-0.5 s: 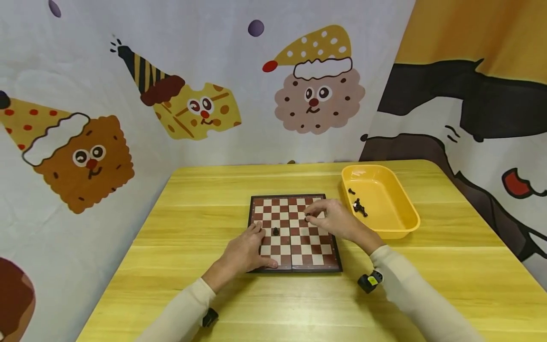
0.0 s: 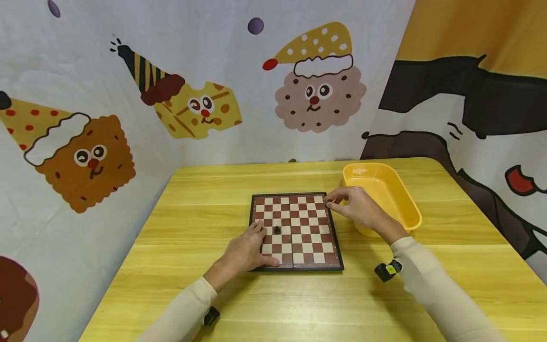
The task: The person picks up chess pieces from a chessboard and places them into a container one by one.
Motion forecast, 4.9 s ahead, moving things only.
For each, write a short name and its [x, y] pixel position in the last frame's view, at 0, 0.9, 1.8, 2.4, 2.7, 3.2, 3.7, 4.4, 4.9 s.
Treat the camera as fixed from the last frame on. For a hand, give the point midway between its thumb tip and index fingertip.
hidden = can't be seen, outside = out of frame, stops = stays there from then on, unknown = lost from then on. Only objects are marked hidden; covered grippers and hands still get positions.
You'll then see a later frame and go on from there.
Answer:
small black chess piece: [326, 202] [359, 198] [359, 201] hidden hidden hidden hidden hidden hidden
black chess piece: [277, 230] [277, 230] [277, 230] [277, 230] [277, 230] [277, 230] [277, 230] [278, 229] [286, 222]
right hand: [328, 203] [364, 192] [366, 196] [355, 196] [334, 203] [288, 225] [276, 228] [278, 231] [287, 221]

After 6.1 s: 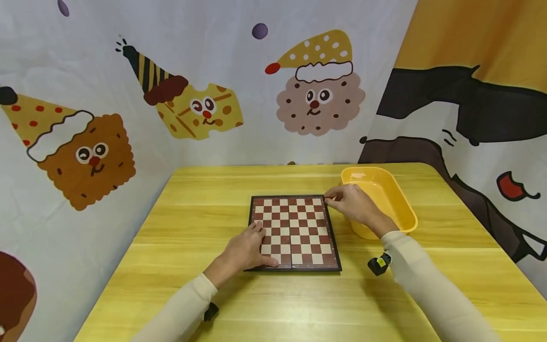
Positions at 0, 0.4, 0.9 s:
black chess piece: [326, 200] [352, 190] [356, 201]
right hand: [327, 200] [353, 187] [358, 198]

